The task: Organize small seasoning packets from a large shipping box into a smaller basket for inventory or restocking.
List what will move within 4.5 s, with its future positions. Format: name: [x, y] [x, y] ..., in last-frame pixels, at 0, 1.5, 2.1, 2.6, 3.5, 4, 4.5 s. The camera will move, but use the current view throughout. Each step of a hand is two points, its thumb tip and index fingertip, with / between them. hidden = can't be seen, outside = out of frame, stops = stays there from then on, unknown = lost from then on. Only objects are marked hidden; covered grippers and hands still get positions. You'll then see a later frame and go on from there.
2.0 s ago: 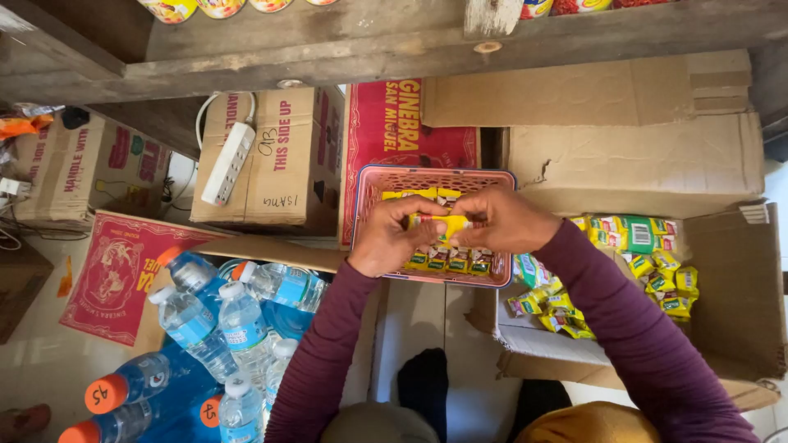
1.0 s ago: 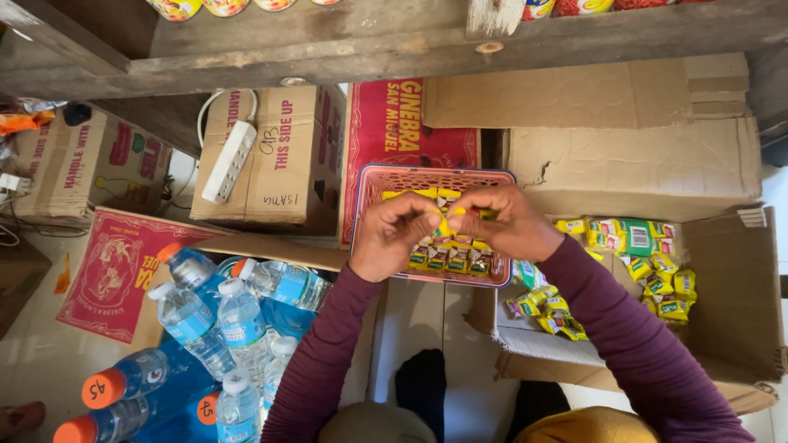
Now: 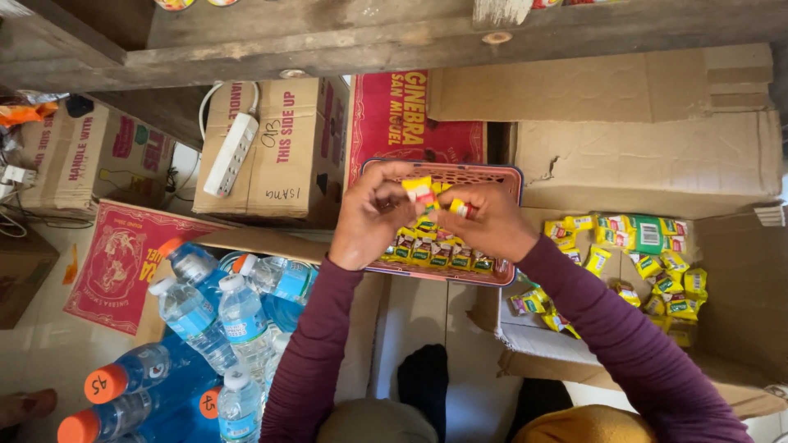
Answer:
yellow seasoning packet: [462, 209] [490, 193] [486, 187] [448, 209] [452, 213] [433, 203] [445, 188]
yellow seasoning packet: hidden hidden hidden [476, 217] [479, 211] [543, 170] [520, 194]
left hand: [422, 206]/[411, 173] [419, 220]/[414, 207] [441, 196]/[435, 186] [450, 207]/[451, 199] [460, 217]/[464, 218] [432, 217]/[441, 201] [463, 197]/[467, 184]
right hand: [437, 216]/[431, 210] [475, 203]/[473, 184] [493, 206]/[490, 170] [473, 244]/[466, 230] [481, 220]/[477, 229] [529, 185]/[525, 183] [502, 209]/[496, 207]

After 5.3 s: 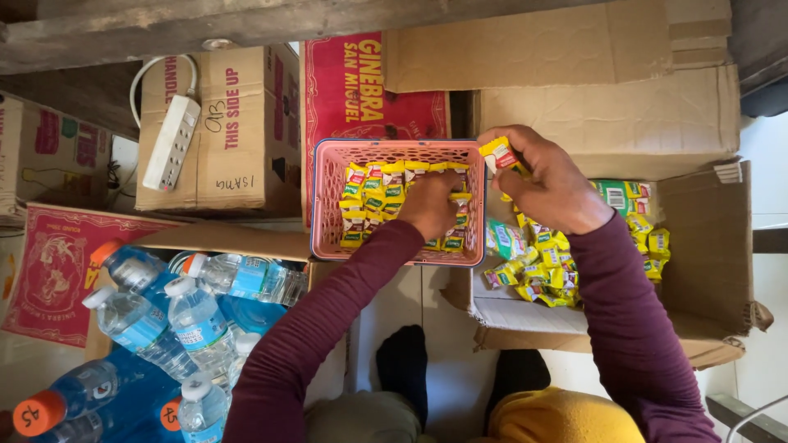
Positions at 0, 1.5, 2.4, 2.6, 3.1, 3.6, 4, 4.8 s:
yellow seasoning packet: [499, 155] [423, 226] [397, 194] [395, 198] [425, 184] [437, 210] stops
yellow seasoning packet: hidden [450, 228] [481, 181] [453, 199] [486, 173] [488, 168] [480, 176] [414, 194]
left hand: [454, 206]/[461, 183] [430, 228]/[434, 220] [394, 212]/[413, 186] [413, 209]/[418, 160] [427, 186]/[432, 172] [428, 198]/[429, 192] [442, 196]/[444, 171] [426, 200]/[427, 159]
right hand: [502, 178]/[480, 147] [447, 236]/[459, 229] [476, 186]/[471, 179] [439, 214]/[435, 200] [481, 176]/[470, 164] [487, 184]/[482, 141] [477, 183]/[472, 161] [458, 213]/[454, 209]

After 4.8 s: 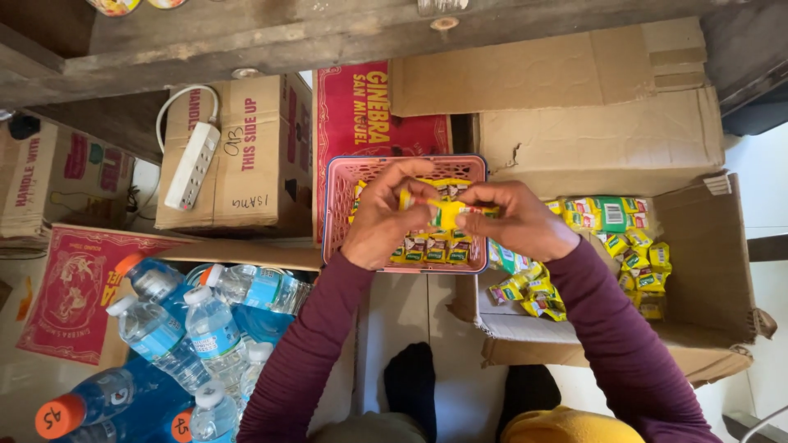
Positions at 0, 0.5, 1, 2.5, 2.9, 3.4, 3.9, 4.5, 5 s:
yellow seasoning packet: [419, 206] [434, 223] [427, 209] [421, 222] stops
yellow seasoning packet: [453, 215] [467, 221] [461, 203] [487, 178] [465, 185] [420, 177] [400, 218] stops
yellow seasoning packet: hidden hidden hidden hidden hidden hidden hidden [570, 236] [572, 204]
left hand: [430, 211]/[431, 173] [440, 231]/[443, 223] [431, 211]/[433, 203] [416, 213]/[422, 194] [434, 206]/[446, 177] [422, 187]/[426, 179] [388, 213]/[395, 203] [395, 201]/[389, 181] [408, 187]/[404, 174]
right hand: [460, 223]/[456, 221] [454, 231]/[455, 232] [461, 203]/[454, 204] [498, 182]/[487, 168] [481, 194]/[481, 178] [453, 219]/[453, 199] [580, 202]/[574, 200] [555, 242]/[586, 235] [563, 210]/[561, 217]

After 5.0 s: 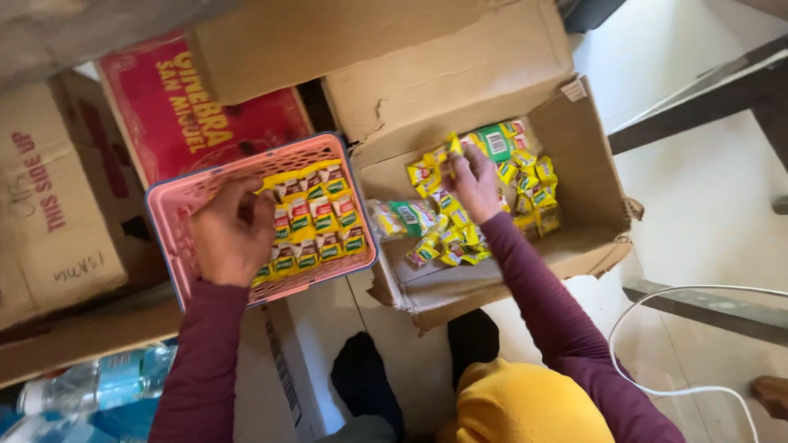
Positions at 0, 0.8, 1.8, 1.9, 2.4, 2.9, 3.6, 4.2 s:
yellow seasoning packet: [453, 150] [244, 207] [222, 213] [222, 217] [226, 220] [251, 238] hidden hidden
yellow seasoning packet: hidden hidden [490, 198] [490, 196] [489, 194] [492, 177] [495, 168] [402, 207]
yellow seasoning packet: hidden hidden hidden hidden hidden [493, 201] [498, 191] [420, 224]
strip of yellow seasoning packets: hidden hidden hidden hidden hidden [497, 222] [502, 214] [435, 246]
left hand: [266, 196]/[256, 182] [256, 217]/[237, 182] [221, 226]/[218, 209] [226, 230]/[217, 213] [230, 229]/[216, 230] [245, 245]/[232, 231] [244, 243]/[246, 232] [294, 240]/[286, 214]
right hand: [447, 160]/[448, 166] [394, 207]/[388, 188] [490, 213]/[500, 202] [486, 209]/[500, 201] [487, 211]/[498, 204] [486, 188]/[486, 189] [492, 179]/[491, 184] [426, 236]/[409, 228]

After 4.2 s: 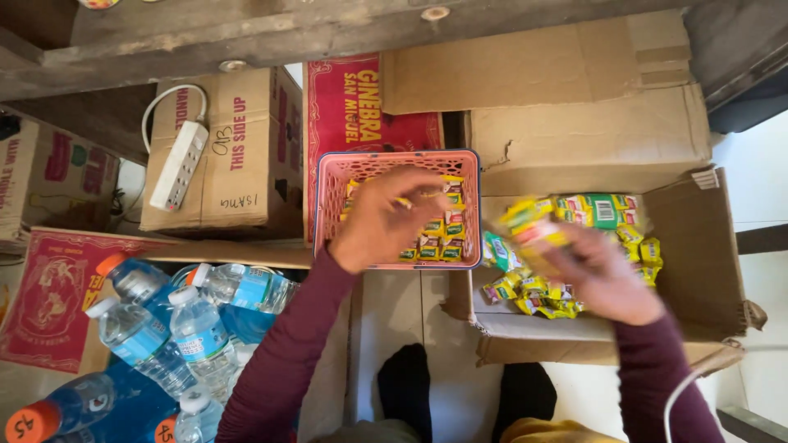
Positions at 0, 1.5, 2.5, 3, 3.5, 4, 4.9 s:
yellow seasoning packet: [526, 218] [459, 234] [368, 180] hidden hidden hidden hidden
yellow seasoning packet: [538, 237] [484, 244] [540, 217] [478, 247] [476, 244] [480, 240] [472, 221]
strip of yellow seasoning packets: [545, 261] hidden hidden hidden [494, 272] [498, 269] [490, 252]
left hand: [442, 208]/[442, 186] [459, 232]/[460, 231] [376, 197]/[384, 172] [353, 202]/[360, 199] [361, 186]/[362, 189] [364, 183]/[363, 189] [381, 185]/[379, 179]
right hand: [541, 248]/[525, 238] [486, 248]/[477, 253] [531, 222]/[524, 226] [485, 254]/[471, 240] [482, 254]/[470, 239] [487, 249]/[481, 226] [480, 235]/[467, 206]

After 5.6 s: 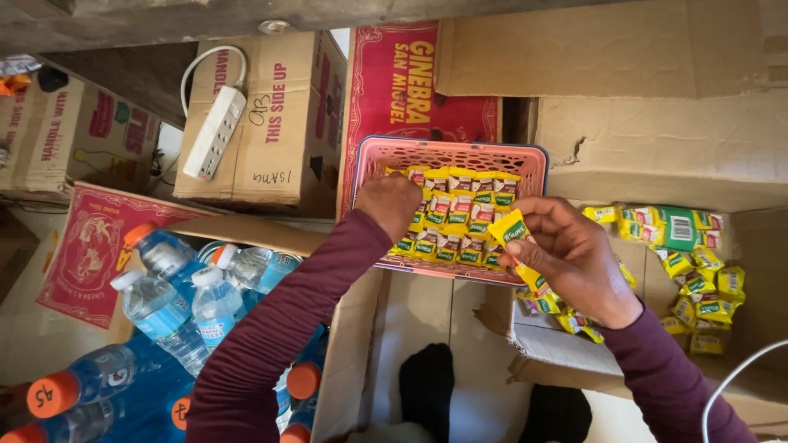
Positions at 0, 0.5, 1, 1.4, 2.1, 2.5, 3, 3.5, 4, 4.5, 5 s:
yellow seasoning packet: [508, 228] [510, 232] [509, 232] [509, 233] [508, 231] [502, 222] [463, 216] [472, 245] [480, 239] [431, 180] hidden
strip of yellow seasoning packets: [529, 272] [532, 277] [530, 276] [529, 275] [527, 273] [517, 270] [493, 254] [494, 261] [500, 256] [538, 244] [508, 254]
left hand: [399, 200]/[403, 199] [406, 212]/[416, 188] [410, 211]/[414, 203] [418, 215]/[425, 195] [397, 196]/[399, 197] [495, 230]/[485, 226] [483, 229]/[489, 207] [480, 262]/[481, 248] [491, 244]/[489, 242] [434, 175]/[438, 171] [389, 199]/[398, 193]
right hand: [518, 245]/[513, 208] [518, 248]/[511, 217] [518, 248]/[511, 218] [518, 247]/[511, 217] [516, 247]/[511, 213] [497, 251]/[517, 187] [497, 259]/[489, 259] [488, 269]/[484, 267] [495, 257]/[494, 254] [542, 225]/[541, 228] [502, 255]/[507, 256]

